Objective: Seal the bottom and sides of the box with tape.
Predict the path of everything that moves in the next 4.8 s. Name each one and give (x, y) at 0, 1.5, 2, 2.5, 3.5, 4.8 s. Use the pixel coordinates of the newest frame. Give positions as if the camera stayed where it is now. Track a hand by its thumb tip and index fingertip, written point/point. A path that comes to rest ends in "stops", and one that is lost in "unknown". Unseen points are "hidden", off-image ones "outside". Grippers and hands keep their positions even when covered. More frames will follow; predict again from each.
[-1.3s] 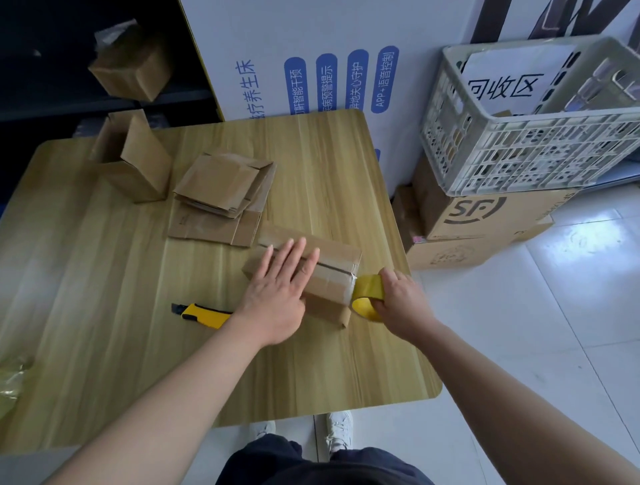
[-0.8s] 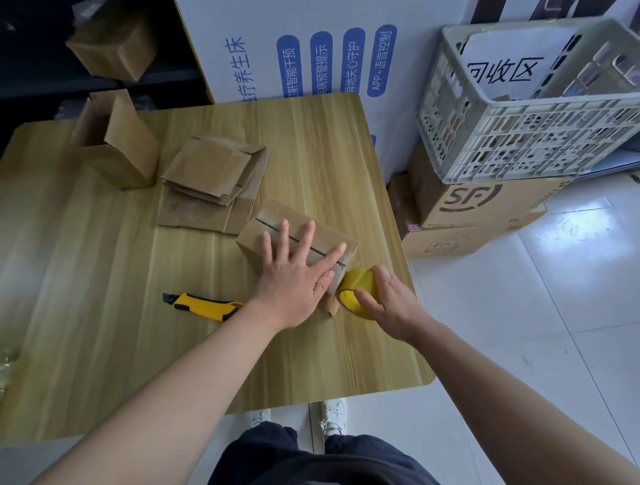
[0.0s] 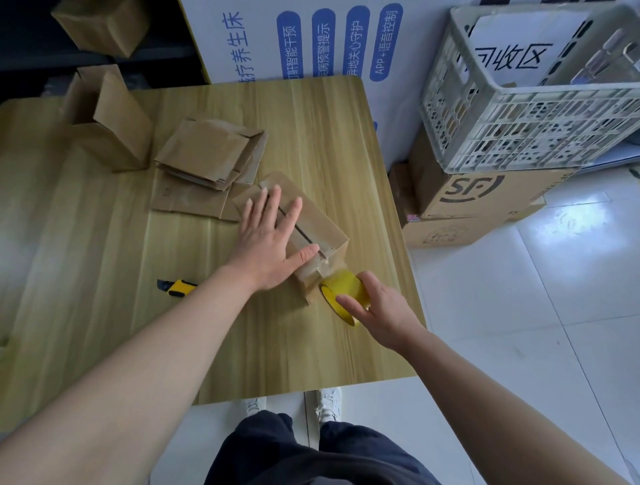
closed brown cardboard box: (296, 232) (298, 232) (298, 232) (298, 232) (298, 232) (283, 237)
yellow tape roll: (344, 295) (335, 311) (331, 312) (338, 312) (306, 321) (215, 301)
yellow and black utility knife: (184, 289) (230, 316) (351, 308) (386, 278) (375, 310) (368, 316)
left hand: (317, 245)/(297, 194) (262, 315)/(232, 296) (372, 313)/(347, 287) (334, 308)/(321, 284) (308, 274)/(305, 280) (208, 246)/(207, 253)
right hand: (337, 297)/(352, 291) (341, 296)/(341, 297) (350, 292)/(347, 293) (379, 285)/(375, 263) (375, 309)/(367, 298) (297, 285)/(290, 248)

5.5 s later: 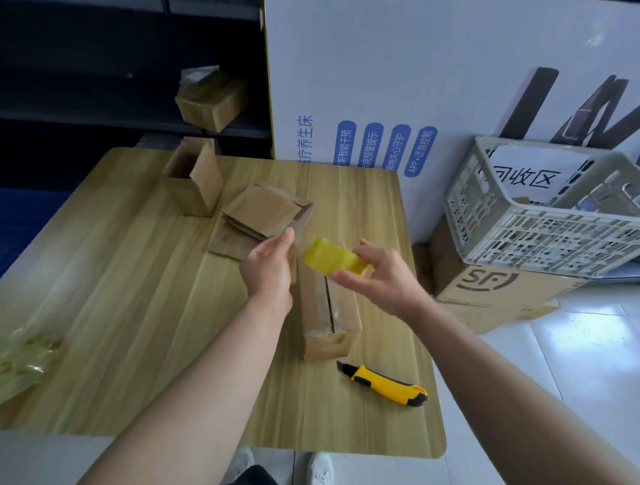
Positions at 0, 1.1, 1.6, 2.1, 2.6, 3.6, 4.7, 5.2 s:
closed brown cardboard box: (329, 305) (329, 305) (329, 305) (329, 305) (329, 305) (329, 305) (261, 295) (257, 289)
yellow tape roll: (334, 260) (361, 189) (368, 191) (378, 235) (371, 230) (365, 247) (318, 302) (319, 330)
left hand: (290, 231)/(288, 235) (342, 218)/(367, 223) (351, 220)/(354, 226) (284, 237)/(284, 239) (294, 234)/(267, 232) (297, 248)/(277, 251) (269, 248)/(265, 247) (287, 260)/(278, 248)
right hand: (332, 276)/(347, 279) (371, 173)/(370, 183) (380, 176)/(377, 188) (360, 222)/(374, 231) (353, 222)/(368, 227) (348, 243)/(367, 247) (323, 298)/(334, 315) (322, 323)/(328, 337)

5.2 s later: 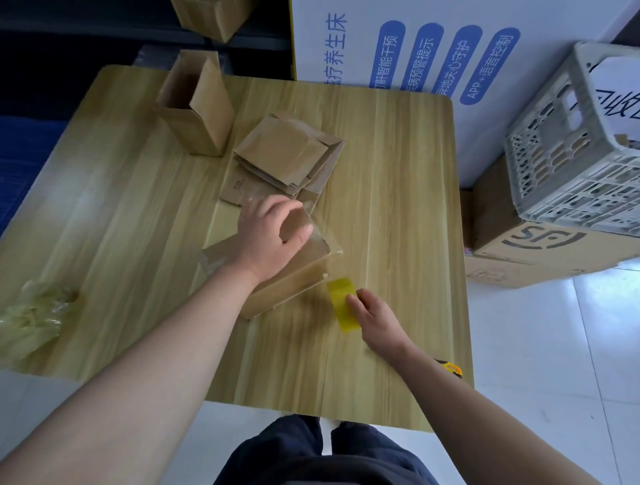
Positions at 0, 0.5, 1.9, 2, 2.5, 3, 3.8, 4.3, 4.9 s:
closed brown cardboard box: (272, 266) (271, 265) (271, 265) (271, 265) (271, 265) (271, 265) (283, 233) (274, 236) (273, 235)
yellow tape roll: (345, 304) (345, 307) (336, 320) (335, 319) (320, 314) (308, 317) (295, 328) (277, 305) (303, 312)
yellow and black utility knife: (444, 367) (444, 367) (390, 271) (387, 269) (384, 251) (385, 267) (374, 306) stops
left hand: (310, 224)/(299, 205) (332, 296)/(319, 294) (335, 272)/(331, 279) (336, 271)/(332, 279) (326, 265)/(329, 282) (324, 272)/(322, 285) (309, 279)/(302, 293) (292, 299)/(283, 298) (292, 302)/(282, 300)
right hand: (349, 295)/(355, 312) (351, 300)/(354, 313) (366, 264)/(373, 264) (363, 262)/(369, 260) (360, 246)/(369, 248) (373, 262)/(383, 272) (349, 244)/(323, 234) stops

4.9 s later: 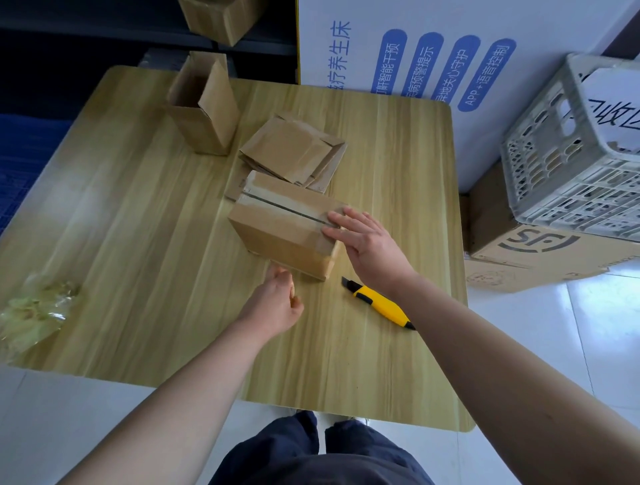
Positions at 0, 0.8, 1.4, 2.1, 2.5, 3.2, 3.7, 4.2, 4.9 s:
closed brown cardboard box: (286, 223) (289, 221) (312, 211) (316, 229) (314, 232) (310, 236) (308, 237) (311, 250) (311, 250)
yellow tape roll: (308, 306) (336, 316) (336, 316) (336, 316) (336, 316) (336, 316) (336, 316) (335, 317) (395, 333)
left hand: (296, 297)/(287, 294) (301, 252)/(291, 187) (333, 204)/(290, 184) (312, 173)/(306, 187) (307, 172)/(310, 168) (300, 162)/(307, 188) (293, 206)/(288, 190) (312, 343)/(318, 331) (381, 351)/(368, 313)
right hand: (349, 238)/(327, 229) (352, 225)/(324, 223) (359, 212)/(355, 221) (356, 187)/(355, 202) (356, 186)/(356, 186) (355, 185)/(343, 204) (353, 215)/(355, 208) (346, 312)/(340, 320) (406, 332)/(394, 319)

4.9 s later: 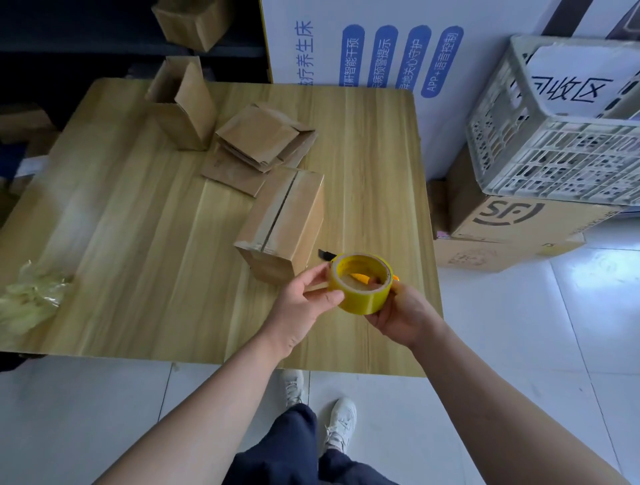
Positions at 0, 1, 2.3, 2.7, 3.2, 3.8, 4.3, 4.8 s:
yellow tape roll: (360, 283) (207, 219) (262, 210) (284, 212) (274, 220) (221, 206) (253, 253) (259, 249)
left hand: (343, 292)/(333, 266) (272, 220)/(271, 229) (304, 232)/(300, 232) (282, 218)/(282, 221) (273, 198)/(256, 172) (253, 177)/(239, 166) (233, 227)/(223, 222) (236, 232)/(227, 228)
right hand: (372, 283)/(361, 273) (353, 221)/(330, 217) (356, 197)/(341, 227) (351, 195)/(331, 225) (344, 215)/(332, 217) (296, 231)/(322, 239) (298, 251)/(325, 263) (301, 256)/(324, 270)

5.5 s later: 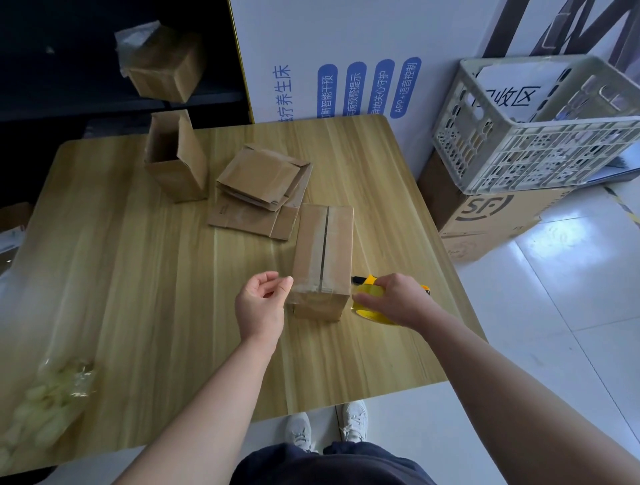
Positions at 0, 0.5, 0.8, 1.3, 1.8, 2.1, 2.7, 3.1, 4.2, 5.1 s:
closed brown cardboard box: (323, 259) (323, 259) (311, 247) (326, 239) (329, 232) stops
yellow tape roll: (373, 304) (361, 307) (341, 308) (338, 305) (335, 312) (330, 307) (323, 313) (317, 303) (299, 302) (269, 303)
yellow and black utility knife: (380, 283) (380, 283) (380, 283) (380, 283) (380, 283) (380, 283) (392, 277) (376, 280) (348, 261) (357, 304)
left hand: (288, 278)/(278, 276) (292, 273)/(290, 264) (313, 272)/(290, 249) (326, 272)/(295, 230) (320, 267)/(302, 219) (296, 261)/(256, 249) (322, 299)/(312, 291) (317, 273)/(309, 279) (304, 269)/(297, 270) (280, 296)/(268, 286)
right hand: (354, 293)/(376, 303) (337, 286)/(355, 287) (323, 287)/(341, 305) (336, 280)/(337, 300) (336, 296)/(349, 314) (331, 296)/(337, 312) (386, 295)/(379, 283) (378, 300)/(373, 285) (346, 270)/(343, 259) (347, 257)/(343, 244)

